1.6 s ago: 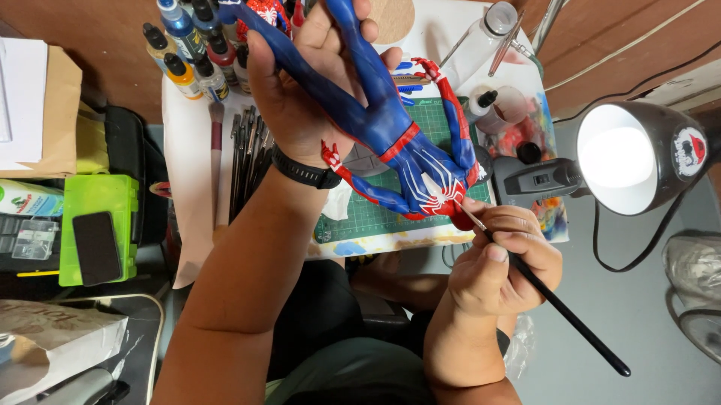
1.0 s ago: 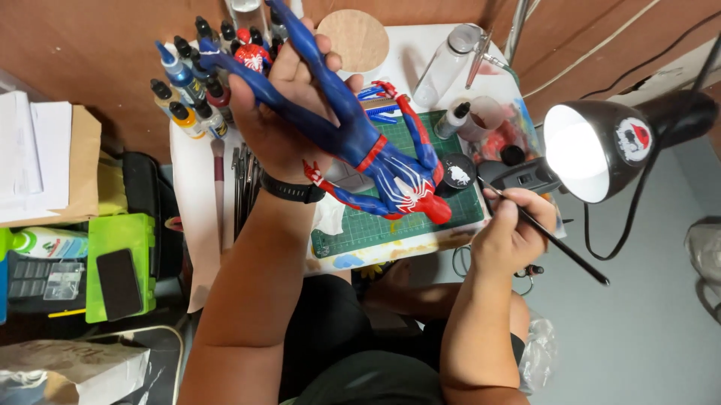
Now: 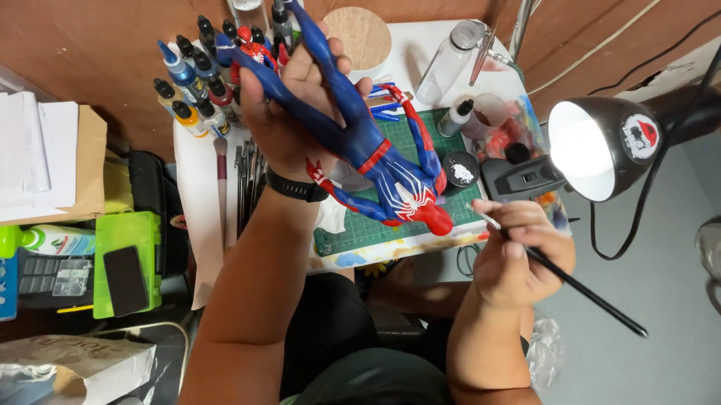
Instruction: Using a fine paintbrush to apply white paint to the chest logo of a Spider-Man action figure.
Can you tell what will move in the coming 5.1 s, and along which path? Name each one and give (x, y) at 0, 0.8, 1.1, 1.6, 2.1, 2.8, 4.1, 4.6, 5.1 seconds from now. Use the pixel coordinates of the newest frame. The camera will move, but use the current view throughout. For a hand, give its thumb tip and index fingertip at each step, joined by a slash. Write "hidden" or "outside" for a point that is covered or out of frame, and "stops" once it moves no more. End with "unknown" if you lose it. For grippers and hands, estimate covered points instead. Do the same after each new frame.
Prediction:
large Spider-Man action figure: (367, 147) (372, 171) stops
fine black-handled paintbrush: (557, 270) (543, 309) (525, 320) (519, 320) (517, 319) (515, 318) (516, 316) (515, 316) (524, 318)
left hand: (243, 78)/(327, 27) (279, 68)/(371, 47) stops
right hand: (514, 245)/(513, 236) (476, 282)/(483, 275) (465, 292)/(473, 283) (457, 289)/(464, 281) (453, 288)/(461, 277) (451, 287)/(460, 277) (452, 284)/(460, 277) (451, 284)/(460, 276) (463, 289)/(469, 281)

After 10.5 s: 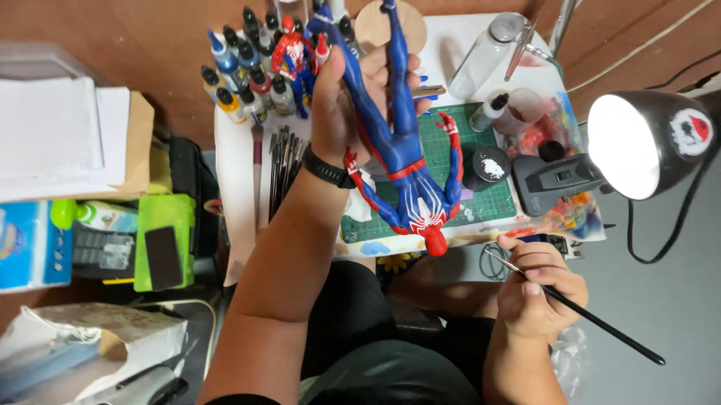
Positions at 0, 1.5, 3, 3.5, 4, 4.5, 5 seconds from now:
large Spider-Man action figure: (403, 158) (400, 109) (417, 230) (468, 237) (456, 254) (406, 182) (404, 153)
fine black-handled paintbrush: (575, 307) (591, 365) (512, 324) (527, 335) (517, 338) (516, 310) (546, 217)
left hand: (336, 53)/(409, 46) (301, 19)/outside (293, 175)/(364, 110) (363, 202)/(426, 134) (420, 271)/(448, 168) (364, 142)/(412, 94) (371, 111)/(419, 70)
right hand: (528, 284)/(529, 277) (551, 334)/(547, 329) (471, 295)/(503, 294) (494, 298)/(526, 305) (479, 309)/(512, 314) (501, 283)/(500, 266) (513, 188)/(521, 188)

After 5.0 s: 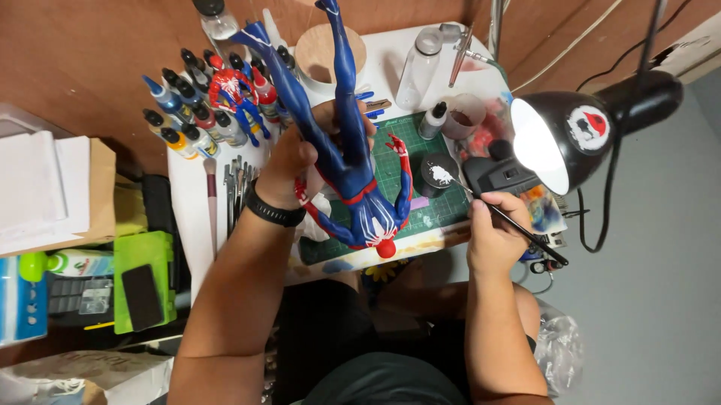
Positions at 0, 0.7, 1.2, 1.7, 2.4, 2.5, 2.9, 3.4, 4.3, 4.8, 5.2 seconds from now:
large Spider-Man action figure: (355, 182) (360, 152) (356, 158) (356, 155) (358, 162) (360, 161) (351, 164) (339, 155) (348, 141) (349, 142) (346, 150)
fine black-handled paintbrush: (514, 224) (512, 215) (513, 214) (515, 214) (513, 225) (514, 246) (498, 272) (486, 263) (476, 256) (479, 261) (490, 259)
left hand: (311, 148)/(361, 98) (310, 115)/(373, 76) (305, 124)/(364, 83) (309, 121)/(365, 86) (318, 112)/(361, 79) (321, 113)/(362, 78) (301, 120)/(369, 89) (287, 105)/(350, 84) (290, 88)/(351, 76) (290, 91)/(349, 75) (291, 98)/(348, 78)
right hand: (479, 198)/(487, 197) (488, 199)/(486, 194) (488, 198)/(486, 194) (486, 198)/(483, 195) (493, 208)/(494, 203) (495, 228)/(494, 217) (458, 257)/(472, 243) (444, 246)/(456, 235) (444, 237)/(461, 229) (442, 240)/(458, 234) (450, 245)/(464, 235)

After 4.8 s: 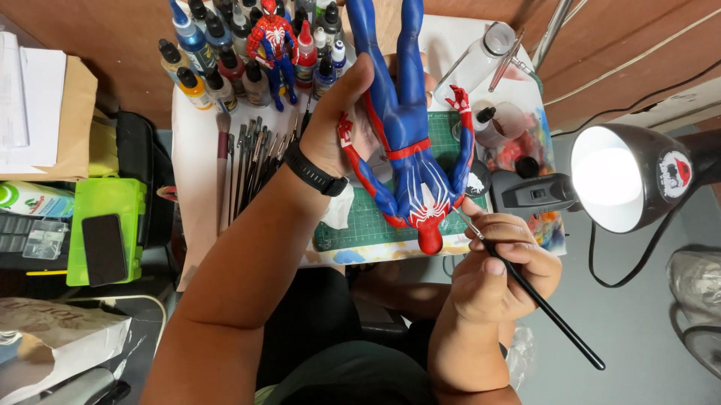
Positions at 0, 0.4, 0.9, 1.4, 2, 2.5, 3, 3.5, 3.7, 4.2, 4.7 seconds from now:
fine black-handled paintbrush: (530, 289) (540, 288) (517, 301) (513, 301) (510, 297) (510, 298) (510, 295) (512, 294) stops
left hand: (363, 64)/(421, 60) (364, 73)/(423, 64) (357, 87)/(423, 60) (345, 102)/(417, 53) (348, 99)/(418, 53) stops
right hand: (494, 261)/(506, 255) (500, 267)/(510, 257) (484, 268)/(496, 262) (479, 262)/(492, 258) stops

